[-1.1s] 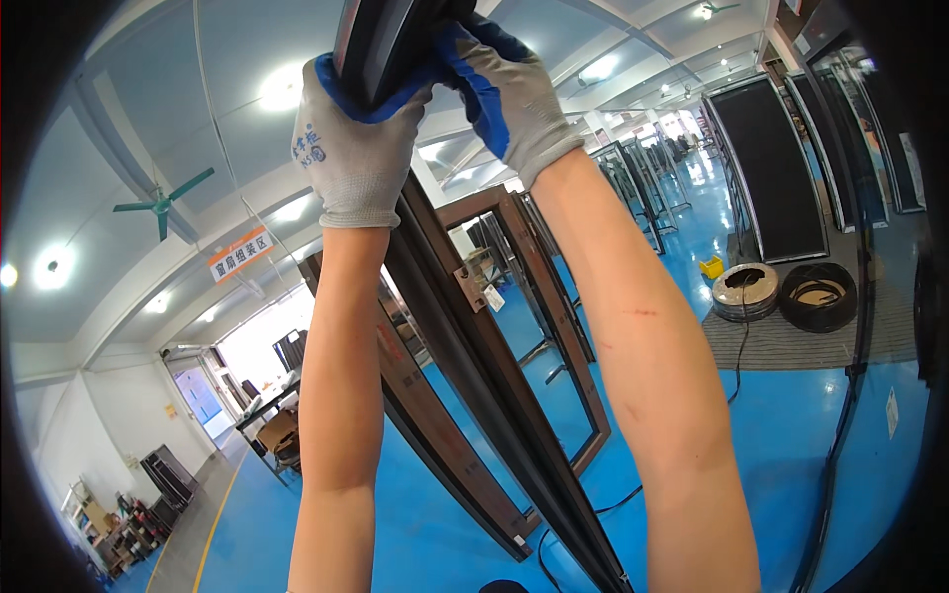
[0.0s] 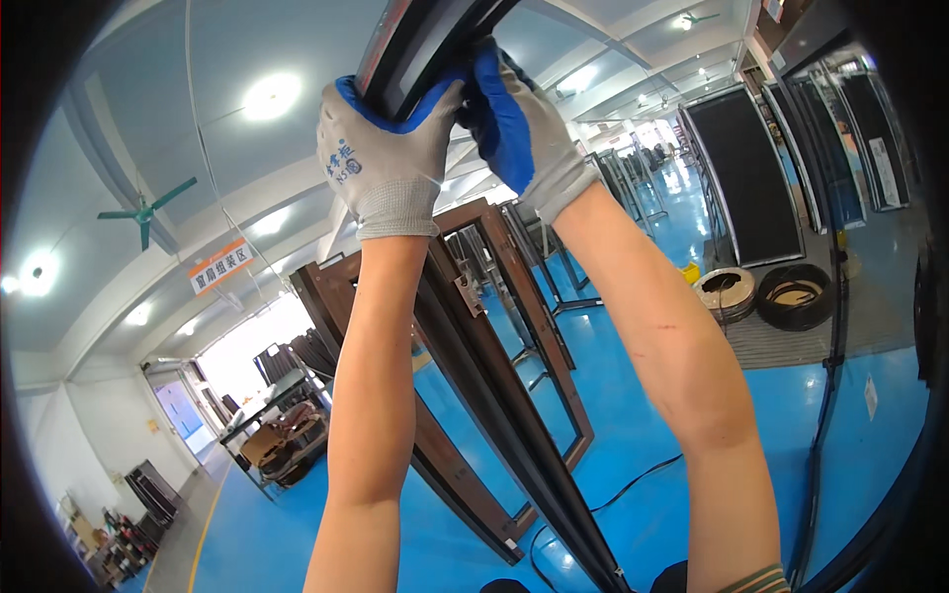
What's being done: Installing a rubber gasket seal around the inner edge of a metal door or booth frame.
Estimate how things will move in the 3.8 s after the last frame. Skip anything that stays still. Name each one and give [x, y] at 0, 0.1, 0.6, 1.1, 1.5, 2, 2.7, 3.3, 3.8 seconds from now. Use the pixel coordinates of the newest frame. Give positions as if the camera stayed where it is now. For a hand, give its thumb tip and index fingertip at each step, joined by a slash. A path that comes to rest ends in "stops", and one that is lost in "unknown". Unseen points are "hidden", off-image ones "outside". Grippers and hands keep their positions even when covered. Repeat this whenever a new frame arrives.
right hand: [480, 59]/[455, 56] [470, 58]/[449, 55] [465, 53]/[451, 62] [454, 60]/[465, 64] [485, 52]/[482, 49] [465, 70]/[445, 58] [488, 58]/[482, 46] [488, 48]/[483, 36] [485, 58]/[478, 41]

